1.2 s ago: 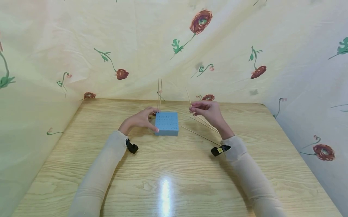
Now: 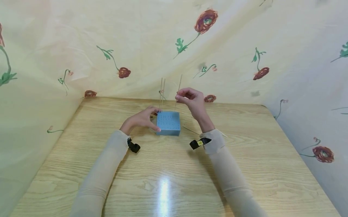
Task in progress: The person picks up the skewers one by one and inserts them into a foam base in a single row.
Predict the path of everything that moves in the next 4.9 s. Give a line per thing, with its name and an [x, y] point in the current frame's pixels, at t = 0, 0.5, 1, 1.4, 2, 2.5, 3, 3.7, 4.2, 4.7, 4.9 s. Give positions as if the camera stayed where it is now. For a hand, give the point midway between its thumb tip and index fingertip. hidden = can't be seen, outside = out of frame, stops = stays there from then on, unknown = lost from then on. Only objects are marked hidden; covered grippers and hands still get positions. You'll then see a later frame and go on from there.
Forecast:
thin wooden skewer: [178, 92] [173, 91] [168, 92] [167, 94] stops
right hand: [182, 95] [177, 93] [173, 94] [171, 95] [170, 96] stops

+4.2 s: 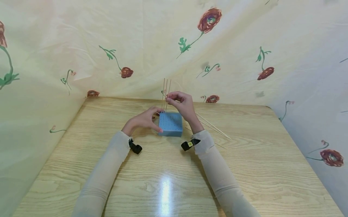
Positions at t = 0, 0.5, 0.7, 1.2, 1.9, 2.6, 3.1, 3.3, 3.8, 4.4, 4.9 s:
right hand: [172, 98] [173, 98] [172, 98] [173, 98] [173, 97] [186, 99] [198, 114] [201, 119] [204, 132] [204, 134] [205, 134]

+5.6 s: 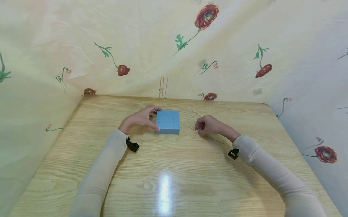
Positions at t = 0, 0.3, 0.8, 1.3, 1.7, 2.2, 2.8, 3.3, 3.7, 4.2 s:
thin wooden skewer: [204, 134] [204, 133] [204, 132] [203, 132] [203, 128] [201, 122] [195, 115] [191, 111] [190, 105] [188, 98]
right hand: [204, 132] [204, 132] [206, 133] [205, 132] [206, 128] [205, 123] [198, 114] [196, 111] [196, 106] [193, 97]

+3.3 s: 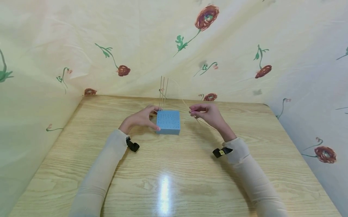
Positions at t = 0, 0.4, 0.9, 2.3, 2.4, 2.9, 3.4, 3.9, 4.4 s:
thin wooden skewer: [191, 112] [190, 105] [188, 98] [175, 92] [175, 92] [172, 93] stops
right hand: [196, 111] [196, 107] [193, 98] [179, 91] [179, 92] [177, 92] stops

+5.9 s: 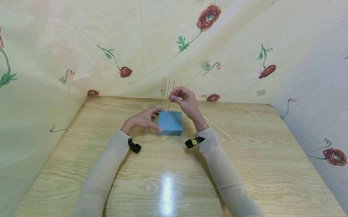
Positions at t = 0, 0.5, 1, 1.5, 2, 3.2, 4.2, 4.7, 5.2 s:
right hand: [176, 96] [176, 96] [176, 96] [176, 95] [176, 94] [178, 97] [209, 119] [211, 125] [211, 125]

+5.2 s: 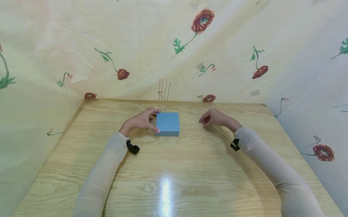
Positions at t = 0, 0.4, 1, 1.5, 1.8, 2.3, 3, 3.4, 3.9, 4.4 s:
thin wooden skewer: [207, 127] [207, 126] [207, 126] [205, 126] [204, 125] [201, 121] [196, 117] [194, 113] [191, 108] [189, 101]
right hand: [208, 125] [208, 124] [208, 125] [209, 126] [208, 125] [207, 121] [200, 115] [199, 111] [197, 108] [194, 103]

